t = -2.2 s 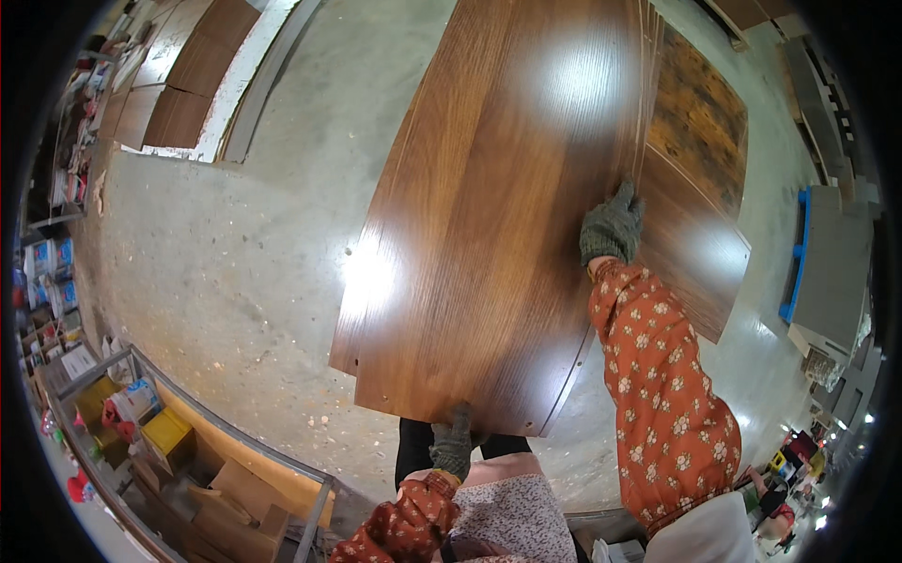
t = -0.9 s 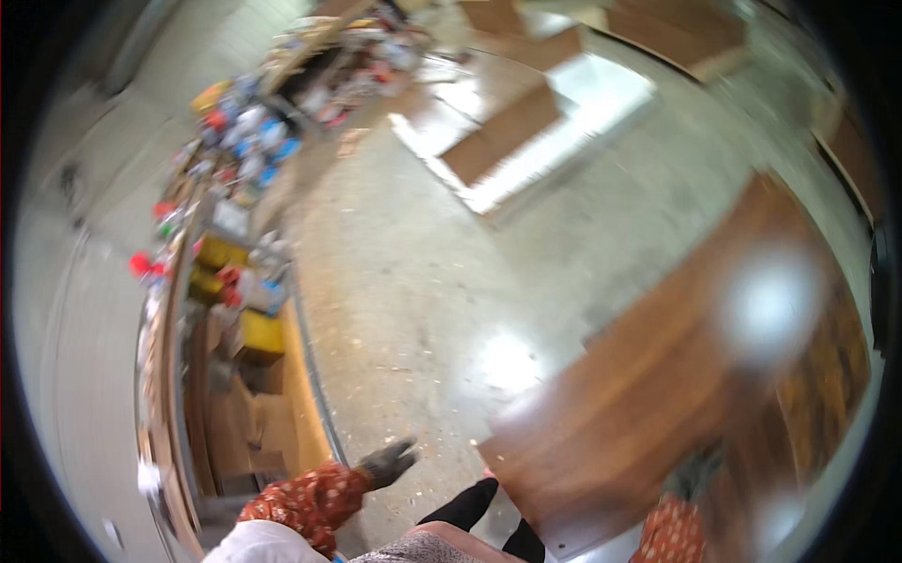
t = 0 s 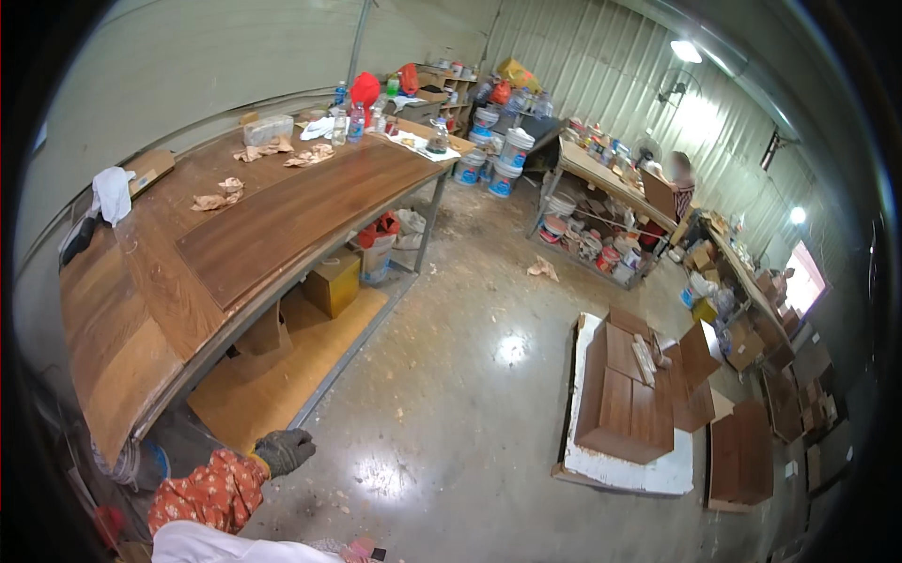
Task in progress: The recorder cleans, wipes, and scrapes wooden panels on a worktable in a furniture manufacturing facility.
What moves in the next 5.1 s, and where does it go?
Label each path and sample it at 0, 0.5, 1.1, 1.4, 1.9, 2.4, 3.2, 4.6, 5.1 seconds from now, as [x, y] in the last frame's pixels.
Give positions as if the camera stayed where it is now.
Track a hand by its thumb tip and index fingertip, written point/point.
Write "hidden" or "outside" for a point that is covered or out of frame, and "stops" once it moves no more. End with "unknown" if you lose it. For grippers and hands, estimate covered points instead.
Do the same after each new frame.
stained beige rag: [310, 155] [310, 155] [310, 155] [310, 155] [295, 148] [410, 156] [182, 324] [292, 426] [210, 289]
small yellow sanding pad: hidden hidden [414, 129] [414, 129] [425, 128] [413, 135] [389, 150] [291, 277] [321, 252]
left hand: [316, 449]/[308, 443] [269, 280]/[258, 266] [250, 211]/[241, 219] [320, 134]/[302, 129] [322, 122]/[314, 127] [430, 157]/[432, 154] [225, 288]/[215, 291] [313, 405]/[297, 417] [259, 275]/[247, 263]
right hand: [552, 525]/[558, 518] [528, 444]/[535, 443] [443, 337]/[446, 340] [504, 224]/[503, 227] [431, 116]/[430, 108] [422, 115]/[419, 105] [383, 153]/[379, 145] [304, 255]/[287, 247] [345, 220]/[337, 201]

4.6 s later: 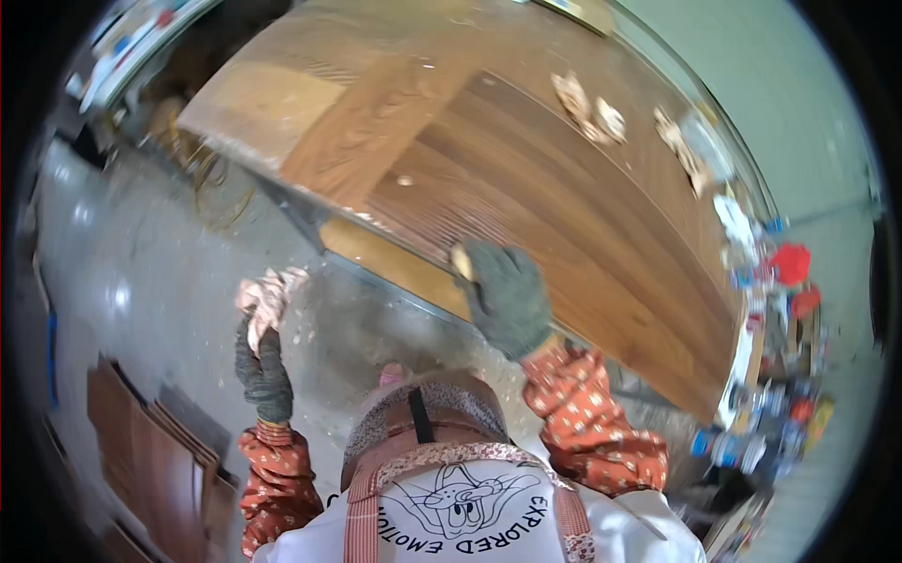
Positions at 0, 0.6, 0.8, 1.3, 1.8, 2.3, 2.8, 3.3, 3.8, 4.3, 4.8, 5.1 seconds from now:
stained beige rag: [268, 298] [384, 149] [345, 132] [404, 172] [459, 205] [571, 296] [663, 382] [438, 220] [419, 143] [547, 178] [466, 132] [577, 183]
small yellow sanding pad: [461, 260] [507, 292] [636, 389] [591, 352] [599, 348] [674, 405] [691, 462] [688, 383] [669, 345] [644, 300] [611, 251] [638, 273]
left hand: [270, 329]/[254, 309] [432, 215]/[439, 191] [404, 200]/[405, 173] [485, 266]/[491, 240] [560, 321]/[570, 297] [644, 409]/[667, 392] [680, 431]/[700, 423] [460, 278]/[495, 251] [414, 208]/[420, 193] [518, 225]/[522, 196] [512, 160]/[513, 142] [567, 152]/[578, 136]
right hand: [472, 276]/[474, 245] [550, 322]/[574, 301] [659, 397]/[668, 389] [642, 392]/[653, 378] [662, 395]/[672, 383] [706, 434]/[719, 429] [708, 465]/[712, 461] [707, 396]/[718, 385] [641, 267]/[637, 260] [588, 202]/[576, 188] [636, 241]/[645, 234] [658, 259]/[666, 254]

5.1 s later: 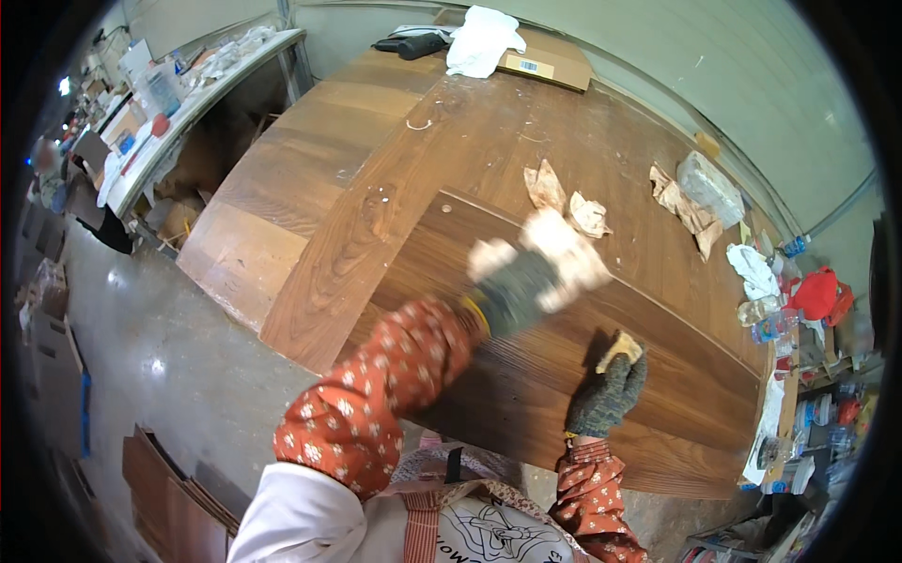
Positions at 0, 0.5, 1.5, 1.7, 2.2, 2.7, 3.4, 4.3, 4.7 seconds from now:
stained beige rag: [552, 256] [481, 270] [480, 374] [482, 377] [475, 379] [458, 377] [599, 397] [612, 391] [600, 387]
small yellow sanding pad: [620, 350] [551, 267] [515, 195] [460, 178] [673, 287] [569, 238] [656, 284] [772, 369] [772, 369]
left hand: [509, 255]/[518, 234] [478, 335]/[498, 309] [489, 440]/[502, 419] [488, 443]/[500, 422] [480, 442]/[490, 427] [468, 436]/[471, 422] [581, 450]/[597, 433] [596, 467]/[612, 432] [583, 468]/[597, 430]
right hand: [621, 358]/[635, 344] [558, 271]/[571, 249] [509, 195]/[519, 185] [453, 183]/[463, 168] [665, 279]/[674, 277] [568, 247]/[574, 236] [661, 292]/[659, 289] [774, 369]/[774, 363] [772, 371]/[770, 367]

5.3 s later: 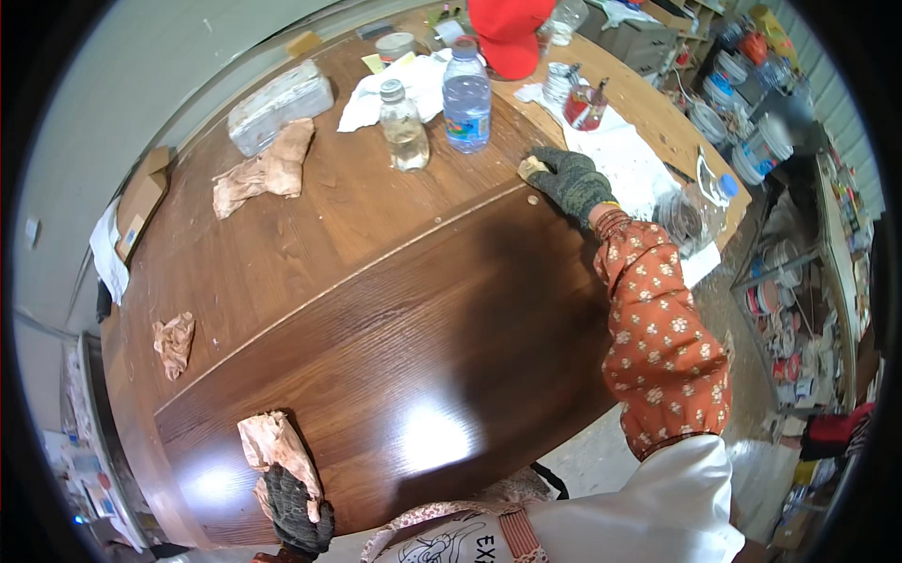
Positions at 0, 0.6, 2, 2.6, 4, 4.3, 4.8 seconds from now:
stained beige rag: [276, 450] [275, 446] [210, 538] [227, 502] [595, 351] [629, 307] [566, 264]
small yellow sanding pad: [531, 169] [675, 359] [240, 527] [278, 499] [679, 380] [687, 345] [669, 304]
left hand: [322, 510]/[298, 483] [315, 495]/[301, 478] [202, 550]/[203, 529] [254, 519]/[241, 529] [574, 407]/[584, 380] [593, 315]/[598, 289] [567, 324]/[560, 294]
right hand: [527, 169]/[536, 158] [672, 369]/[684, 347] [247, 536]/[226, 525] [272, 520]/[260, 502] [678, 392]/[699, 368] [686, 355]/[703, 330] [673, 314]/[678, 283]

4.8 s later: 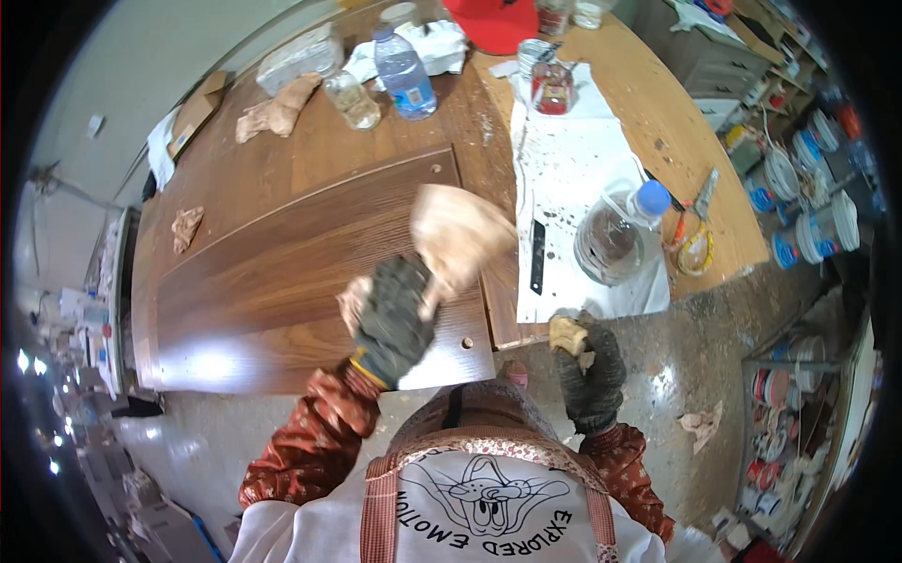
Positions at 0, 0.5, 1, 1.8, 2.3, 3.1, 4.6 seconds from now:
stained beige rag: [448, 246] [432, 234] [404, 286] [349, 261] [317, 237] [320, 233] [323, 231]
small yellow sanding pad: [567, 335] [559, 325] [567, 325] [499, 201] [477, 194] stops
black scraper blade: [537, 256] [537, 256] [537, 256] [537, 256] [537, 256] [564, 232] [457, 364]
left hand: [427, 306]/[426, 275] [390, 240]/[376, 211] [374, 273]/[364, 257] [365, 270]/[357, 248] [337, 250]/[326, 226] [339, 243]/[331, 220] [336, 241]/[328, 221]
right hand: [556, 349]/[575, 316] [548, 346]/[561, 304] [558, 345]/[575, 302] [505, 223]/[503, 173] [551, 264]/[578, 240] [576, 253]/[592, 250] [457, 397]/[459, 368]

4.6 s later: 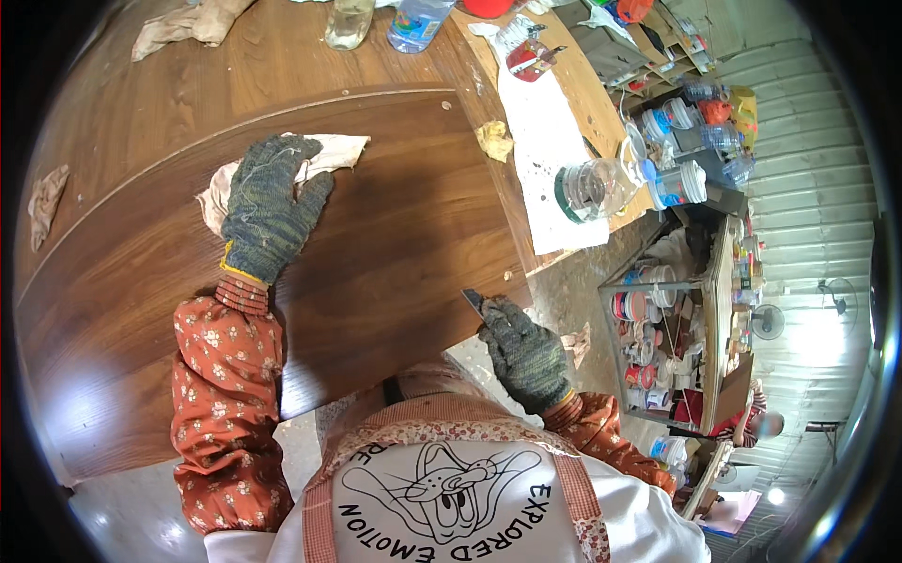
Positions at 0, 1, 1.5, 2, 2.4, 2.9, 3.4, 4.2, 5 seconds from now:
stained beige rag: [299, 163] [294, 161] [286, 163] [281, 160] [371, 231] [424, 180] [414, 71] [434, 196] [368, 215]
small yellow sanding pad: [493, 141] [493, 141] [493, 141] [493, 141] [473, 135] [543, 126] stops
black scraper blade: [475, 301] [402, 163] [350, 134] [492, 105] [528, 143] stops
left hand: [318, 177]/[311, 149] [313, 176]/[308, 149] [303, 176]/[298, 152] [294, 175]/[290, 153] [374, 257]/[390, 214] [474, 222]/[486, 189] [406, 74]/[401, 60] [432, 229]/[418, 139] [215, 252]/[171, 150]
right hand: [490, 332]/[484, 304] [425, 193]/[418, 173] [368, 165]/[370, 155] [501, 127]/[511, 104] [473, 155]/[476, 125] [501, 214]/[534, 178] [452, 260]/[468, 209] [448, 186]/[440, 156] [436, 210]/[428, 194]

